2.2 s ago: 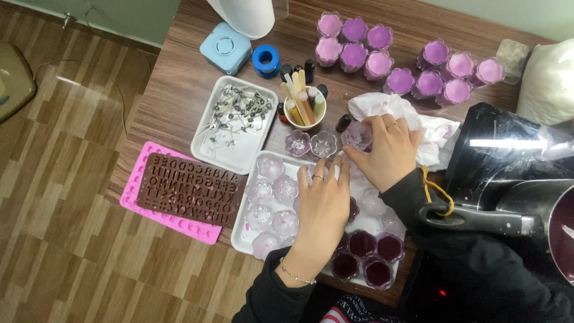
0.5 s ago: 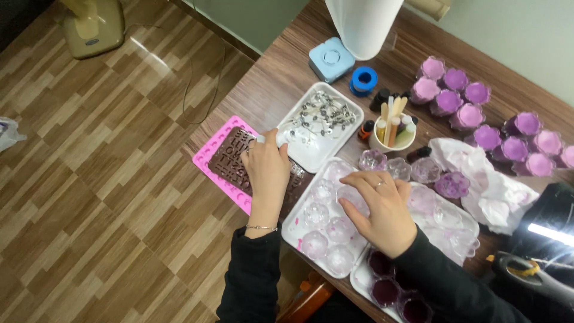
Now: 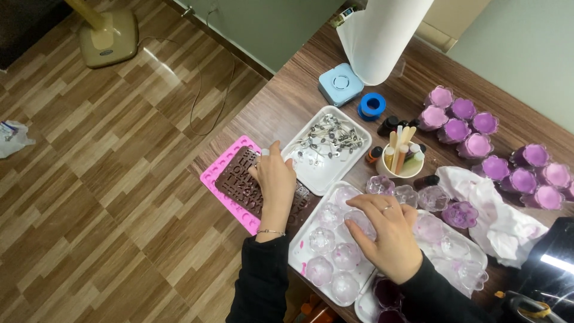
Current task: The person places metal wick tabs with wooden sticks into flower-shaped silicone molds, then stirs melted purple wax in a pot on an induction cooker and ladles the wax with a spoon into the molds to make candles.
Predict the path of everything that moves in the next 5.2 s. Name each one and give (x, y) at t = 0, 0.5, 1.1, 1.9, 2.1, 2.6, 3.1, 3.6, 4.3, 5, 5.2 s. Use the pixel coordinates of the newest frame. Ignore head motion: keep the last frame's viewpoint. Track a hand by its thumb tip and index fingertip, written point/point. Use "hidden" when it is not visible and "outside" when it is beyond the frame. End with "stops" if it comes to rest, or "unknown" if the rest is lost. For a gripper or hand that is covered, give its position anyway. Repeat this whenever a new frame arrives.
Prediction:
white foam tray of wicks: (326, 149) (321, 146) (311, 154) (385, 282) (391, 292) (392, 300) (404, 303) (416, 313) (399, 297) (353, 268) (352, 268)
candle wick with metal tab: hidden hidden hidden (377, 304) (382, 314) outside outside (390, 320) outside outside outside
left hand: (290, 161)/(275, 142) (280, 156)/(278, 153) (266, 168)/(265, 164) (326, 280)/(326, 265) (334, 290)/(334, 275) (335, 295)/(333, 277) (346, 314)/(370, 299) outside/(378, 313) (338, 304)/(351, 279) (292, 285)/(279, 257) (291, 284)/(276, 257)
right hand: (349, 225)/(350, 205) (350, 224)/(350, 205) (357, 233)/(359, 214) (387, 314)/(392, 301) (390, 315)/(395, 308) outside outside outside outside outside/(437, 312) outside/(430, 305)

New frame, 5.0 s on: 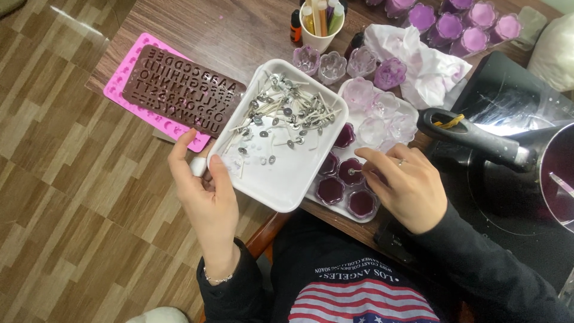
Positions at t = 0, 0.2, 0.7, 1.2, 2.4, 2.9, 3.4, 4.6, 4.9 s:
white foam tray of wicks: (278, 135) (278, 135) (275, 133) (275, 132) (275, 135) (279, 136) (278, 136) (285, 135) (301, 143)
left hand: (214, 157)/(192, 132) (214, 157)/(190, 133) (212, 154)/(182, 129) (211, 154)/(181, 129) (214, 156)/(181, 132) (216, 156)/(185, 130) (216, 155)/(185, 131) (223, 152)/(194, 126) (238, 154)/(212, 128)
right hand: (365, 174)/(359, 152) (361, 172)/(354, 150) (358, 170)/(346, 146) (355, 171)/(343, 146) (354, 174)/(344, 151) (365, 173)/(358, 155) (366, 178)/(351, 162) (369, 174)/(362, 159) (352, 168)/(348, 151)

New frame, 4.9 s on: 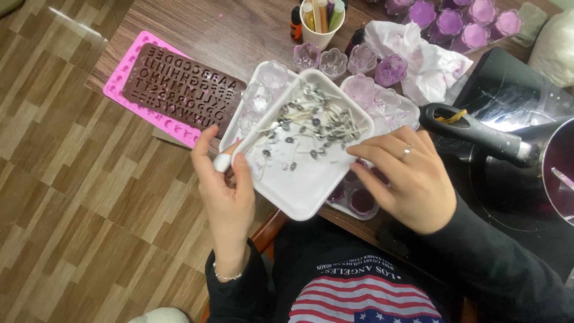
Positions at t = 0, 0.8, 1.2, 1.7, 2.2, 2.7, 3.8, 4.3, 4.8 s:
white foam tray of wicks: (303, 144) (327, 160) (333, 156) (333, 158) (336, 155) (337, 157) (338, 165) stops
candle wick with metal tab: hidden (315, 176) (314, 176) (314, 179) (315, 181) (305, 164) (306, 167) (307, 167) (329, 164)
left hand: (239, 155)/(213, 130) (267, 161)/(263, 135) (268, 164)/(280, 152) (270, 165)/(281, 151) (274, 166)/(285, 153) (307, 177)/(292, 158) (304, 177)/(297, 165) (302, 175)/(295, 163) (305, 182)/(294, 161)
right hand: (355, 169)/(351, 152) (330, 174)/(328, 165) (323, 176)/(319, 166) (333, 179)/(321, 167) (328, 182)/(323, 172) (323, 173)/(320, 161) (320, 161)/(327, 148) (326, 165)/(329, 144) (353, 164)/(365, 139)

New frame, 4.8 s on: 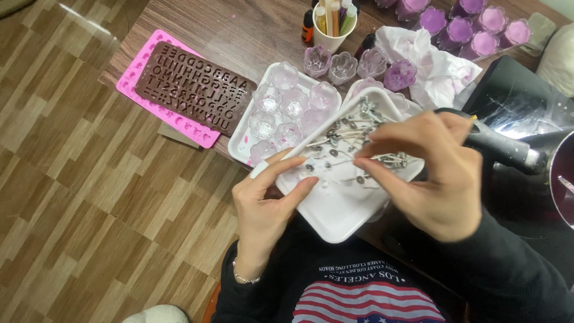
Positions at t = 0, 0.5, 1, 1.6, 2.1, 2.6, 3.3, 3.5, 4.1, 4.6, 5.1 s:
white foam tray of wicks: (348, 164) (324, 147) (315, 137) (312, 136) (312, 136) (312, 135) (311, 137) (312, 137) (313, 138) (320, 140) (334, 152)
candle wick with metal tab: (339, 163) (386, 189) (374, 193) (371, 196) (370, 197) (369, 197) (370, 197) (369, 197) (367, 195) (367, 195) (371, 199)
left hand: (312, 181)/(301, 160) (284, 165)/(271, 147) (276, 156)/(261, 140) (274, 155)/(259, 139) (273, 155)/(258, 139) (273, 155)/(259, 139) (272, 155)/(258, 140) (273, 156)/(258, 140) (275, 156)/(260, 141) (282, 156)/(267, 140) (282, 153)/(280, 142)
right hand: (361, 164)/(375, 139) (408, 192)/(425, 173) (385, 199)/(386, 176) (376, 200)/(373, 180) (372, 199)/(370, 179) (373, 200)/(368, 181) (374, 200)/(371, 180) (385, 198)/(383, 177) (382, 202)/(371, 189) (381, 202)/(371, 192) (397, 209)/(393, 191)

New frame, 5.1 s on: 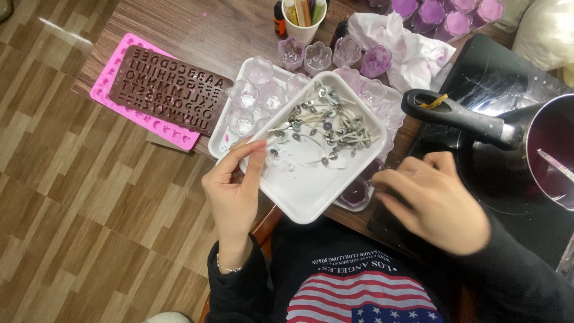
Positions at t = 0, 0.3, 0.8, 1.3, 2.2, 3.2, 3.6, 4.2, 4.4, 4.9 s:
white foam tray of wicks: (314, 147) (329, 157) (330, 169) (334, 171) (344, 176) (313, 157) (289, 137) (287, 133) stops
candle wick with metal tab: hidden hidden hidden (335, 173) (313, 168) (366, 162) (383, 172) (376, 169) (374, 168) (372, 167)
left hand: (262, 152)/(259, 141) (278, 157)/(275, 146) (288, 163)/(286, 151) (295, 170)/(292, 156) (306, 176)/(301, 158) (271, 171)/(261, 153) (242, 152)/(229, 139) (237, 150)/(225, 138) (235, 151)/(224, 139) (230, 152)/(219, 140)
right hand: (381, 200)/(376, 183) (370, 190)/(356, 174) (362, 186)/(345, 179) (352, 177)/(347, 169) (330, 174)/(324, 161) (393, 165)/(408, 146) (401, 177)/(403, 162) (386, 174)/(388, 159) (383, 173)/(384, 161) (377, 171)/(378, 159)

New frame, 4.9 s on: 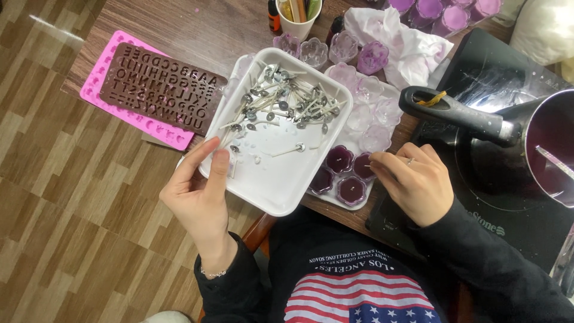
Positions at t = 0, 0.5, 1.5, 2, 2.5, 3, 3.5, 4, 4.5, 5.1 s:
white foam tray of wicks: (277, 131) (276, 132) (276, 134) (319, 149) (344, 170) (343, 170) (348, 175) (347, 175) (342, 175) (341, 175)
candle wick with metal tab: (235, 155) (235, 155) (235, 155) (235, 155) (292, 167) (306, 164) (299, 174) (300, 170) stops
left hand: (224, 152)/(212, 140) (224, 152)/(212, 141) (225, 152)/(213, 141) (261, 160)/(256, 145) (286, 169)/(287, 153) (300, 180)/(292, 160) (307, 181)/(299, 161) (303, 179)/(298, 161) stops
right hand: (372, 170)/(373, 158) (372, 169)/(373, 158) (378, 169)/(377, 156) (360, 190)/(354, 174) (317, 189)/(292, 165) (331, 177)/(314, 162) (320, 187)/(308, 174) (316, 167)/(306, 159) (319, 166)/(321, 160) (325, 169)/(326, 165)

